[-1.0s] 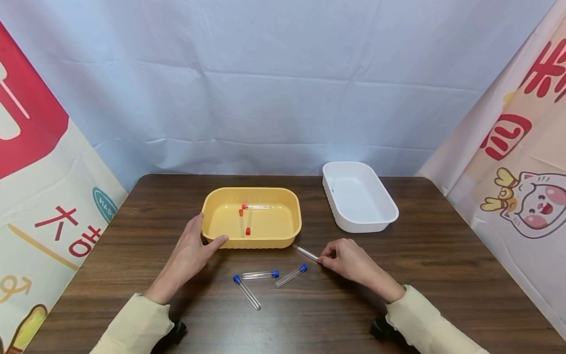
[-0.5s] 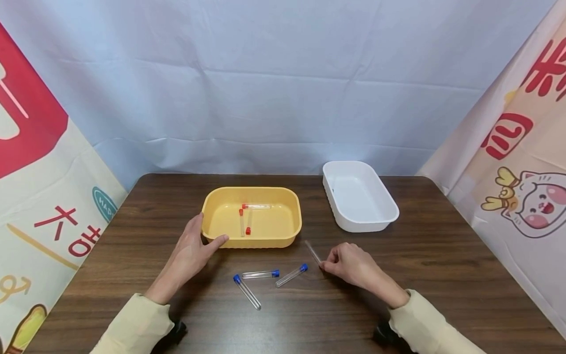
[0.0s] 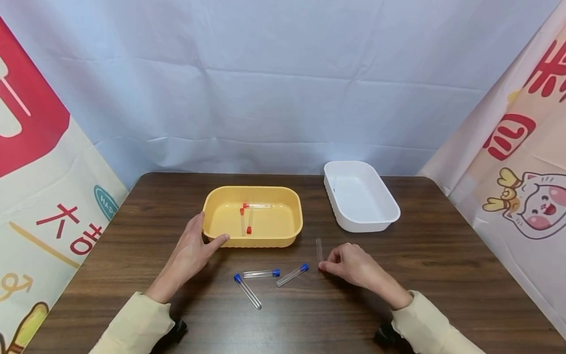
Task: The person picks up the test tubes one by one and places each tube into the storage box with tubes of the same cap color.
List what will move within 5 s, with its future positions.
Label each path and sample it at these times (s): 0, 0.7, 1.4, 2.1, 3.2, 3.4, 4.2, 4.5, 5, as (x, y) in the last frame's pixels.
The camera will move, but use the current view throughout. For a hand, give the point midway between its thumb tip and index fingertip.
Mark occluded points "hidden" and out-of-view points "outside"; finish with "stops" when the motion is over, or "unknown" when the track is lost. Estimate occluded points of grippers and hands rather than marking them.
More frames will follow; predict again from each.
clear test tube with red cap: (319, 253) (319, 253) (319, 252) (315, 252) (317, 250) (316, 247) (309, 224) (300, 214) (284, 201)
right hand: (332, 268) (325, 254) (323, 252) (321, 253) (322, 253) (321, 250) (313, 228) (304, 218) (289, 205)

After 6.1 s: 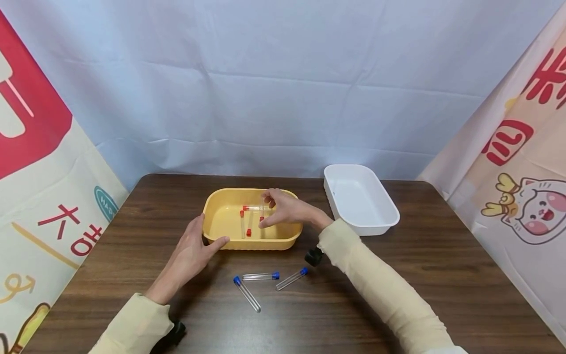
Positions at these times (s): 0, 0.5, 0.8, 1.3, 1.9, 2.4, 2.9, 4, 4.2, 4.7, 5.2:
clear test tube with red cap: (263, 208) (259, 215) (260, 218) (261, 221) stops
right hand: (267, 211) (264, 217) (264, 220) (264, 219) (263, 217) (275, 196) (319, 190) (404, 208) (402, 213) (401, 215) (408, 217)

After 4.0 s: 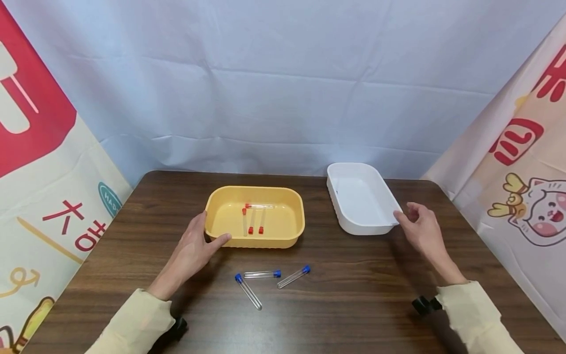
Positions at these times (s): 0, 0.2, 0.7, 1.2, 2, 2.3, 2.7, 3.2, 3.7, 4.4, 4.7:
white plastic storage box: (364, 200) (364, 199) (363, 201) (362, 210) (365, 225) (366, 225) (365, 222) stops
right hand: (408, 208) (406, 212) (404, 215) (412, 217) (414, 210) (412, 207) (407, 201) (403, 196) (408, 215) (405, 230) (407, 228)

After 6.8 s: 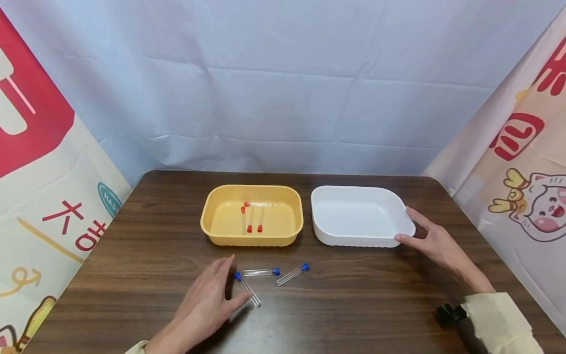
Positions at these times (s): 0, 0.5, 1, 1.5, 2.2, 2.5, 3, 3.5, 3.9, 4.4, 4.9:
clear test tube with blue cap: (248, 289) (248, 289) (248, 289) (248, 288) (247, 289) (244, 286) (268, 253) (297, 234) (311, 218) (334, 206) (346, 201)
left hand: (250, 273) (251, 281) (255, 284) (256, 286) (254, 288) (254, 285) (276, 253) (304, 233) (318, 216) (341, 205) (353, 201)

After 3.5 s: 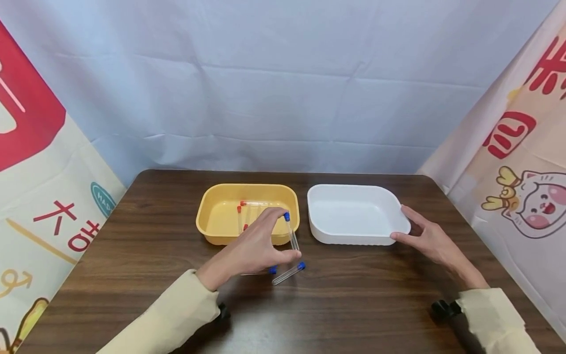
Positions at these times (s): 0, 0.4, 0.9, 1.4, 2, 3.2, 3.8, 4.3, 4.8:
clear test tube with blue cap: (293, 233) (307, 217) (330, 204) (342, 200) (349, 208) (352, 214) (352, 221) stops
left hand: (300, 231) (314, 215) (337, 203) (349, 200) (356, 210) (359, 212) (361, 201) (356, 199) (340, 202)

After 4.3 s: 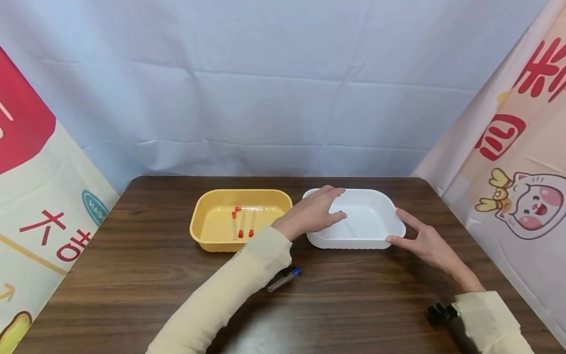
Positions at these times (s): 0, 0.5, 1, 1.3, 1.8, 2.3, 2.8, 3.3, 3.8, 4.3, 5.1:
clear test tube with blue cap: (251, 281) (251, 281) (251, 281) (251, 281) (251, 281) (251, 281) (251, 281) (251, 283) (249, 282) (242, 289) (240, 294)
left hand: (351, 202) (335, 206) (310, 218) (297, 229) (287, 250) (269, 266) (259, 272) (259, 275) (258, 279) (257, 284) (258, 277)

